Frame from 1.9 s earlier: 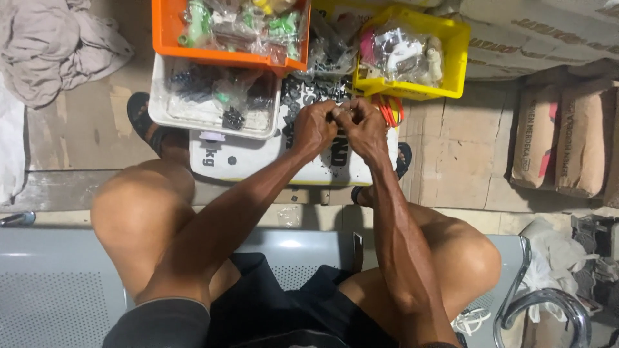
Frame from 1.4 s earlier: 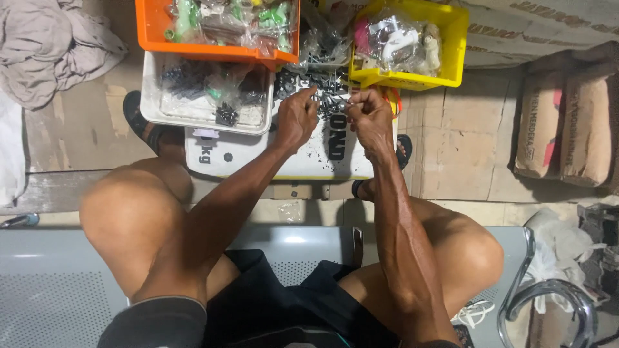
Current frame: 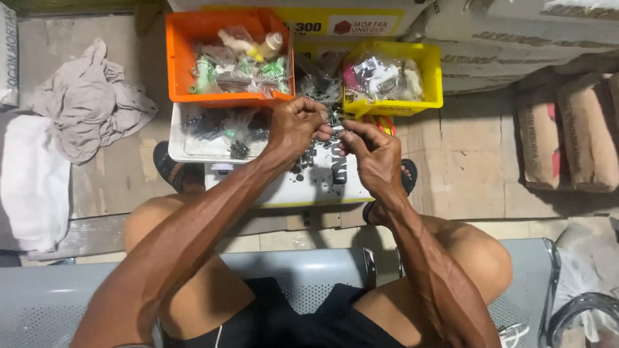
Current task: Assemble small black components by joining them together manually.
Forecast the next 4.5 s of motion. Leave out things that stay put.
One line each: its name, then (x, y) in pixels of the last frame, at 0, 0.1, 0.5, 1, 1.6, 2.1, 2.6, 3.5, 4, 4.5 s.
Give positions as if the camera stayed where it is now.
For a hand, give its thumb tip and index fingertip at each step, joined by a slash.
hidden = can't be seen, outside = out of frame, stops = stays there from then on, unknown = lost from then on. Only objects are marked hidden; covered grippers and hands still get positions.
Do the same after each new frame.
small metal screw with black washer: hidden hidden hidden hidden hidden hidden hidden (337, 150) (335, 143) (331, 163)
left hand: (323, 114)/(322, 109) (322, 120)/(322, 115) (322, 124)/(326, 118) (333, 137)/(339, 134) (307, 136)/(310, 130) (312, 141)/(312, 134) (310, 142)/(312, 136) (329, 143)/(323, 155) (322, 140)/(319, 135) (310, 151)/(312, 153)
right hand: (347, 136)/(344, 124) (346, 138)/(344, 127) (341, 134)/(338, 125) (333, 139)/(336, 133) (346, 150)/(351, 147) (331, 149)/(334, 142) (332, 150)/(335, 146) (340, 151)/(341, 149) (333, 148)/(333, 142) (328, 165)/(327, 158)

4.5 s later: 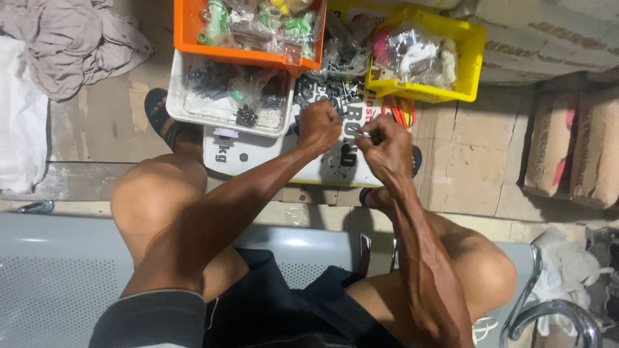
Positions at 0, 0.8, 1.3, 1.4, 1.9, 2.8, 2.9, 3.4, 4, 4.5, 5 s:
left hand: (334, 117)/(337, 119) (318, 121)/(320, 123) (324, 126)/(326, 128) (324, 124)/(327, 126) (344, 116)/(355, 106) (349, 123)/(347, 126) (348, 123)/(348, 127) (363, 110)/(364, 108) (331, 125)/(330, 122) (330, 120)/(332, 117) (333, 122)/(327, 117)
right hand: (360, 137)/(361, 129) (360, 132)/(357, 130) (336, 124)/(347, 124) (336, 125)/(347, 126) (355, 125)/(365, 120) (361, 126)/(369, 122) (361, 126)/(368, 123) (360, 120)/(370, 114) (359, 131)/(366, 126) (353, 126)/(354, 115) (371, 112)/(374, 107)

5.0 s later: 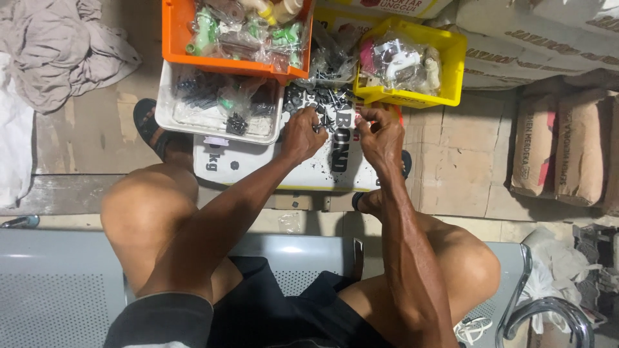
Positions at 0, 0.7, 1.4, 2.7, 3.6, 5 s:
small metal screw with black washer: (359, 117) (337, 121) hidden hidden hidden hidden
left hand: (320, 131)/(314, 126) (334, 120)/(335, 121) (306, 115)/(308, 111) (331, 116)/(330, 121) (324, 109)/(326, 114) (338, 112)/(339, 112)
right hand: (357, 120)/(359, 115) (334, 129)/(337, 115) (335, 141)/(334, 133) (338, 129)/(341, 124) (339, 134)/(339, 129) (350, 112)/(346, 108)

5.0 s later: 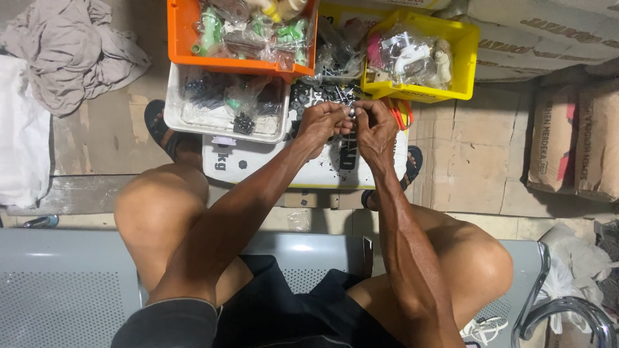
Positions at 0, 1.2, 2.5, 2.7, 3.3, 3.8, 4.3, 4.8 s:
small metal screw with black washer: (352, 112) hidden (389, 108) (395, 109) (372, 125) (379, 144) hidden hidden
left hand: (347, 109)/(348, 109) (328, 127)/(321, 121) (385, 98)/(384, 103) (388, 101)/(388, 108) (368, 116)/(369, 121) (339, 129)/(338, 135) (343, 127)/(349, 126) (357, 112)/(361, 109)
right hand: (359, 109)/(354, 105) (352, 133)/(352, 133) (401, 102)/(407, 93) (409, 108)/(409, 102) (369, 129)/(376, 124) (375, 147)/(380, 144) (368, 134)/(370, 130) (349, 129)/(352, 122)

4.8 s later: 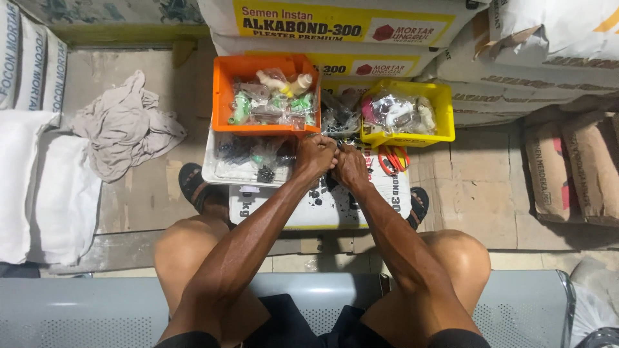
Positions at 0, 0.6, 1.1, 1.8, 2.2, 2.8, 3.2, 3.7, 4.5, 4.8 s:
small metal screw with black washer: hidden (352, 147) (347, 150) (343, 147) (345, 167) hidden hidden hidden hidden hidden
small metal screw with black washer: hidden hidden hidden hidden hidden hidden hidden (346, 151) (347, 165) hidden
left hand: (330, 145)/(334, 144) (340, 154)/(344, 149) (341, 153)/(339, 155) (344, 145)/(338, 145) (332, 163)/(334, 167) (328, 172)/(328, 173) (327, 171)/(329, 171) (340, 147)/(343, 147) (327, 166)/(329, 172) (321, 174)/(325, 174)
right hand: (333, 164)/(335, 159) (356, 145)/(354, 138) (348, 150)/(350, 145) (344, 151)/(345, 147) (345, 171)/(345, 165) (340, 160)/(338, 153) (336, 162)/(338, 160) (347, 146)/(351, 145) (345, 172)/(349, 170) (341, 168)/(343, 163)

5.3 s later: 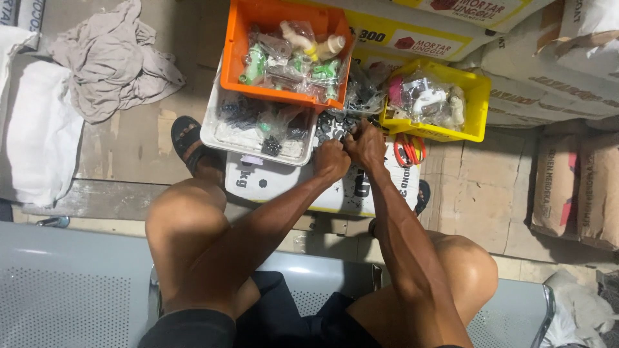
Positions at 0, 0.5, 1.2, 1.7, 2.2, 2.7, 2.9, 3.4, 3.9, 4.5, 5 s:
small metal screw with black washer: hidden hidden hidden hidden hidden hidden hidden (378, 126) (371, 128) (378, 146) (380, 142)
left hand: (340, 152)/(343, 155) (372, 126)/(376, 125) (383, 127)/(383, 128) (383, 127)/(385, 113) (343, 134)/(348, 135) (354, 136)/(358, 136) (352, 136)/(354, 137) (372, 126)/(371, 120) (369, 120)/(369, 123) (378, 137)/(378, 138) (375, 143)/(377, 142)
right hand: (348, 138)/(354, 136) (397, 130)/(394, 125) (392, 128)/(394, 128) (391, 119)/(392, 121) (387, 142)/(386, 140) (380, 148)/(376, 136) (381, 158)/(378, 144) (378, 131)/(380, 119) (372, 131)/(377, 124) (376, 148)/(383, 144) (381, 150)/(381, 151)

